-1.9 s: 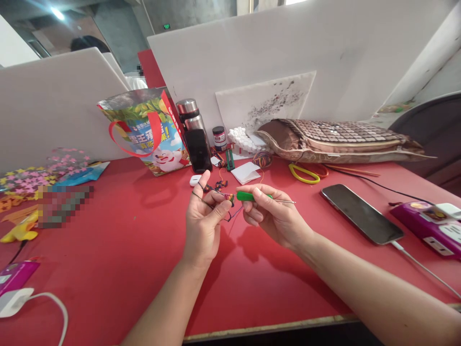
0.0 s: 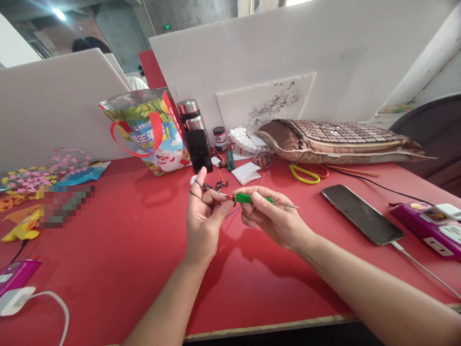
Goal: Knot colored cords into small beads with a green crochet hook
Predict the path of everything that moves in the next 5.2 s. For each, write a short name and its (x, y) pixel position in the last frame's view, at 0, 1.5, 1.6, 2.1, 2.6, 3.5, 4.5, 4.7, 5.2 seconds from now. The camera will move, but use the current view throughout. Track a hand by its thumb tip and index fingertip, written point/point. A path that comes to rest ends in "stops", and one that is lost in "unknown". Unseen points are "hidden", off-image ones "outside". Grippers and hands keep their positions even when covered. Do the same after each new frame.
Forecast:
green crochet hook: (254, 199) (272, 203) (273, 203) (274, 203) (271, 199) (247, 225) (266, 201) (270, 197) (267, 193)
colored cords with knotted bead: (232, 198) (248, 225) (249, 225) (248, 225) (242, 215) (227, 201) (234, 208) (236, 210) (238, 201)
left hand: (235, 198)/(205, 167) (253, 226)/(247, 179) (254, 227)/(248, 179) (250, 227)/(245, 179) (246, 216)/(232, 176) (231, 198)/(212, 170) (236, 205)/(222, 169) (239, 205)/(224, 170) (243, 201)/(221, 166)
right hand: (252, 193)/(237, 195) (260, 189)/(256, 210) (262, 187)/(257, 208) (261, 187)/(260, 207) (257, 187)/(258, 204) (237, 216)/(225, 204) (250, 201)/(251, 210) (255, 198)/(256, 206) (259, 187)/(251, 193)

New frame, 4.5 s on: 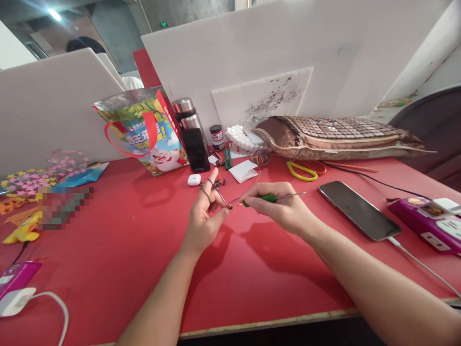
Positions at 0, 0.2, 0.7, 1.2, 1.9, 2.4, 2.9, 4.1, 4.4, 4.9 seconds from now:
green crochet hook: (261, 200) (264, 195) (260, 191) (258, 190) (254, 193) (252, 197) (246, 204) (264, 191) (266, 192) (271, 191)
colored cords with knotted bead: (229, 207) (231, 209) (232, 200) (231, 195) (231, 196) (231, 198) (227, 195) (228, 201) (229, 203) (234, 213)
left hand: (232, 204)/(217, 168) (234, 204)/(220, 169) (237, 200)/(216, 165) (234, 196)/(212, 168) (232, 196)/(212, 171) (231, 193)/(193, 166) (233, 195)/(195, 175) (231, 201)/(198, 169) (232, 203)/(199, 168) (237, 209)/(208, 169)
right hand: (244, 199)/(246, 209) (249, 196)/(251, 204) (253, 185)/(245, 191) (247, 183)/(240, 187) (246, 187)/(237, 188) (241, 192)/(233, 194) (236, 201)/(227, 193) (252, 186)/(246, 190) (253, 186)/(249, 192) (258, 188)/(253, 194)

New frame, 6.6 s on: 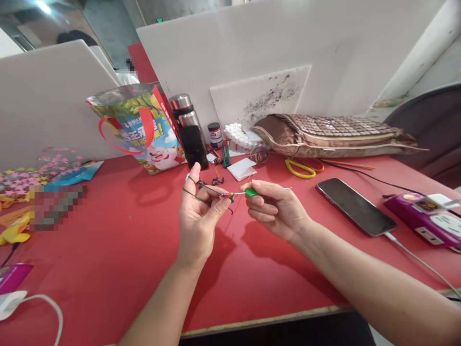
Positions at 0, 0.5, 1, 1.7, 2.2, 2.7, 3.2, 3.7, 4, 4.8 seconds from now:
left hand: (230, 196)/(198, 164) (231, 194)/(200, 166) (227, 193)/(197, 165) (225, 191)/(200, 166) (229, 195)/(206, 169) (231, 197)/(206, 170) (229, 195)/(204, 170) (232, 198)/(209, 171) (232, 198)/(209, 171) (231, 198)/(205, 173)
right hand: (248, 186)/(244, 190) (244, 182)/(236, 190) (245, 190)/(233, 191) (243, 190)/(236, 194) (246, 189)/(241, 197) (247, 187)/(245, 199) (243, 194)/(243, 200) (246, 187)/(243, 199) (246, 185)/(244, 197) (253, 187)/(242, 194)

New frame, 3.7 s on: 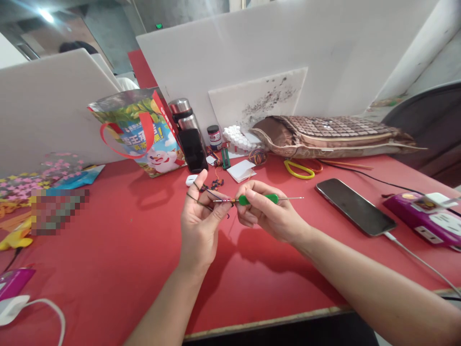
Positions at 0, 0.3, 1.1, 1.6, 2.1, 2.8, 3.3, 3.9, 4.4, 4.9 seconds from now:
green crochet hook: (259, 200) (257, 198) (255, 197) (253, 196) (251, 196) (252, 223) (251, 226) (255, 203) (252, 206) (253, 198)
colored cords with knotted bead: (232, 202) (231, 200) (229, 202) (227, 198) (221, 197) (220, 203) (221, 203) (227, 202) stops
left hand: (231, 200)/(208, 173) (231, 201)/(208, 174) (230, 200)/(204, 176) (221, 194)/(199, 173) (213, 193)/(193, 174) (224, 196)/(200, 172) (227, 200)/(205, 175) (222, 199)/(206, 177) (223, 196)/(205, 177) (225, 197)/(215, 181)
right hand: (245, 189)/(242, 201) (245, 188)/(243, 199) (252, 190)/(241, 196) (248, 189)/(238, 193) (246, 189)/(237, 193) (237, 222)/(219, 214) (238, 223)/(221, 211) (240, 200)/(232, 202) (237, 202)/(230, 200) (242, 193)/(236, 197)

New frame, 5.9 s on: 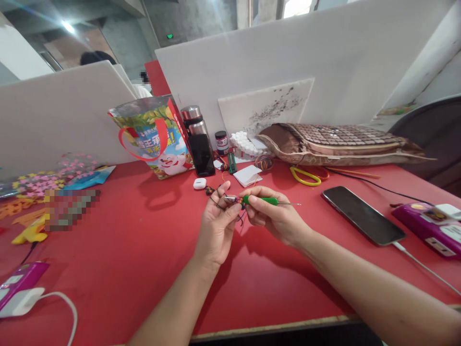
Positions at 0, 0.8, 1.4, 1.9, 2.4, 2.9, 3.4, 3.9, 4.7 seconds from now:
green crochet hook: (261, 201) (256, 197) (253, 201) (254, 196) stops
colored cords with knotted bead: (238, 202) (234, 199) (230, 201) (229, 197) (229, 194) (231, 200) stops
left hand: (243, 203)/(228, 186) (240, 205)/(221, 178) (236, 200)/(215, 180) (232, 199)/(209, 177) (229, 196)/(212, 177) (232, 197)/(210, 178) (225, 200)/(204, 176) (229, 194)/(202, 174) (229, 196)/(207, 176)
right hand: (250, 197)/(243, 197) (255, 197)/(246, 195) (251, 199)/(244, 197) (255, 188)/(246, 192) (255, 187)/(247, 190) (253, 193)/(246, 196) (252, 190)/(246, 195) stops

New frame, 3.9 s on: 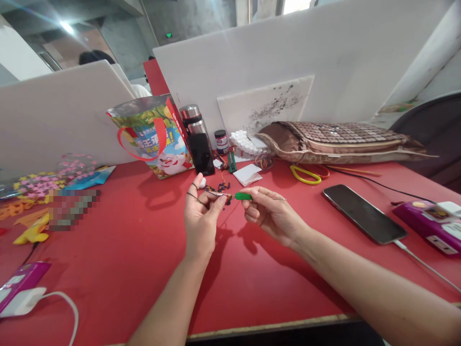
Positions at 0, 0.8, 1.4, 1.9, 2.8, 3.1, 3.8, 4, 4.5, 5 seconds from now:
green crochet hook: (251, 197) (252, 196) (252, 196) (251, 197) (253, 194) (253, 195) (250, 201) (249, 203) (248, 210) (247, 209)
left hand: (228, 194)/(201, 174) (227, 195)/(206, 175) (228, 196)/(205, 177) (228, 196)/(208, 178) (224, 195)/(212, 180) (225, 196)/(211, 179) (234, 198)/(211, 175) (233, 198)/(210, 177) (236, 200)/(214, 178) (235, 202)/(207, 179)
right hand: (249, 190)/(245, 195) (250, 188)/(245, 192) (251, 189)/(243, 192) (250, 191)/(244, 194) (252, 186)/(247, 191) (253, 188)/(248, 192) (247, 195)/(243, 200) (245, 197)/(241, 202) (236, 210)/(231, 205) (240, 207)/(232, 208)

